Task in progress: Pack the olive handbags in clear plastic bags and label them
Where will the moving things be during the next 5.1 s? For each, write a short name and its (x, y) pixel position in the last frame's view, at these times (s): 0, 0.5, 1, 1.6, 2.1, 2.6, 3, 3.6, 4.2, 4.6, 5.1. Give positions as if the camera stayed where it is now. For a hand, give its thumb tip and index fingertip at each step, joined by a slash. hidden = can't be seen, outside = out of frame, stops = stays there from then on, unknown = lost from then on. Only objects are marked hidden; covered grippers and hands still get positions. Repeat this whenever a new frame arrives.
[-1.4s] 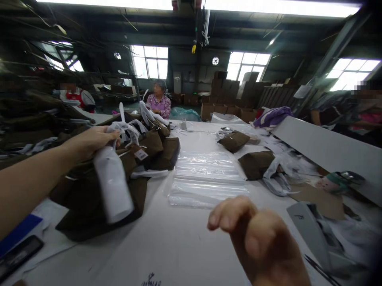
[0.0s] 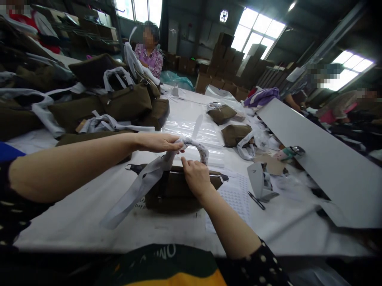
olive handbag with wrapped handles: (176, 189) (175, 188) (176, 190) (174, 196) (184, 215) (185, 213) (183, 213) (178, 213) (171, 194) (171, 185) (169, 182)
left hand: (182, 143)/(180, 149) (148, 207)/(142, 210) (124, 179)/(123, 174) (134, 157)/(152, 157) (154, 199)/(154, 205) (158, 197)/(151, 189) (153, 196)/(148, 190) unknown
right hand: (186, 166)/(181, 157) (177, 167)/(180, 167) (178, 177)/(178, 167) (176, 205)/(175, 187) (216, 202)/(209, 187) (207, 181)/(204, 183) (209, 181)/(206, 174) (203, 185)/(201, 188) (196, 183)/(199, 175) (180, 181)/(180, 168) (177, 179)/(179, 166)

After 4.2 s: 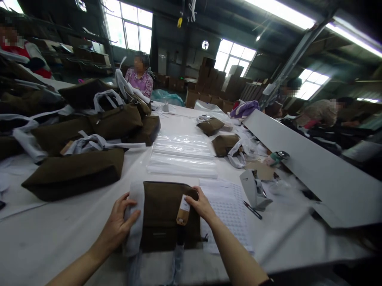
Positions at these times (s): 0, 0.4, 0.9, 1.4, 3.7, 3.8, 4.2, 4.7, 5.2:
black thread snips: (252, 210) (252, 210) (252, 210) (252, 210) (249, 207) (253, 202) (165, 169) (154, 178) (154, 179)
left hand: (136, 214)/(134, 207) (149, 210)/(156, 192) (147, 200)/(151, 183) (155, 199)/(158, 182) unknown
right hand: (188, 199)/(192, 191) (172, 199)/(171, 185) (169, 198)/(171, 183) (168, 198)/(170, 182) (250, 210)/(250, 212) (248, 203)/(247, 205) (171, 172)/(167, 170) (157, 183)/(155, 181) (156, 184)/(155, 182)

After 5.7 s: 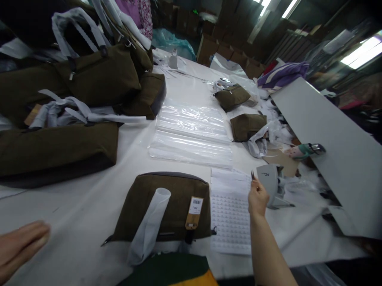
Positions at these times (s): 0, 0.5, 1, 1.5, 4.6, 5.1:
black thread snips: (253, 177) (261, 204) stops
right hand: (248, 178)/(246, 172) (219, 178)/(218, 171) (197, 155)/(195, 153) (198, 154)/(195, 155) unknown

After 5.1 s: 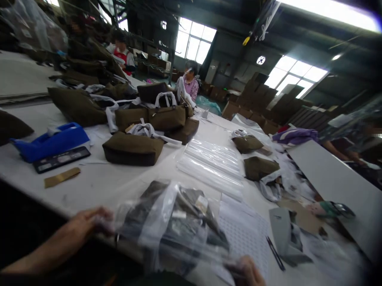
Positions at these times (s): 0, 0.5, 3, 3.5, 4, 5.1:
olive handbag with wrapped handles: hidden (182, 190) (187, 178) stops
clear plastic bag: hidden (191, 172) (180, 189) stops
white sheet of sticker labels: (244, 237) (244, 237) (244, 237) (209, 246) (208, 257) (208, 248)

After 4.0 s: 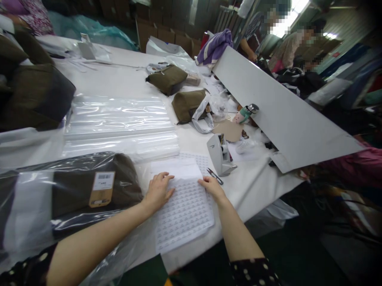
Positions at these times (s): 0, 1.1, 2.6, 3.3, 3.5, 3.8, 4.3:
white sheet of sticker labels: (184, 203) (176, 206) stops
left hand: (173, 189)/(174, 179) (187, 198)/(187, 196) (181, 197)/(181, 198) (182, 197)/(184, 193) (182, 196)/(183, 194) (183, 196)/(183, 196) (182, 195)/(181, 197)
right hand: (199, 180)/(199, 182) (194, 191)/(194, 176) (188, 194)/(190, 176) (188, 196)/(189, 179) (188, 194)/(188, 181) (189, 193)/(190, 179) (189, 191)/(189, 178)

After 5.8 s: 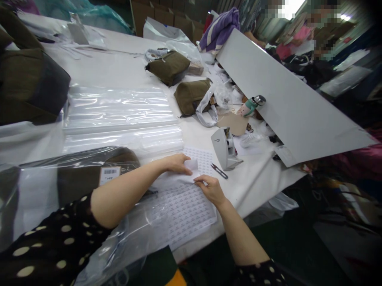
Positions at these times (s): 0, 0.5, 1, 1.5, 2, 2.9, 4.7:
olive handbag with wrapped handles: (72, 181) (72, 181) (72, 181) (54, 212) (59, 211) (58, 209) (51, 213)
clear plastic bag: (75, 191) (75, 191) (75, 191) (60, 254) (62, 238) (60, 235) (45, 186)
white sheet of sticker labels: (186, 203) (188, 204) (186, 203) (156, 184) stops
small white sticker label: hidden (195, 182) (197, 184) (107, 188) (1, 184) (12, 180) hidden
left hand: (191, 175)/(191, 168) (189, 172)/(189, 167) (189, 170)/(188, 159) outside (2, 236)/(7, 213) outside unknown
right hand: (197, 182)/(193, 182) (197, 182)/(195, 180) (200, 184)/(198, 185) (106, 190)/(115, 170) outside/(6, 173) (3, 182)/(14, 166) unknown

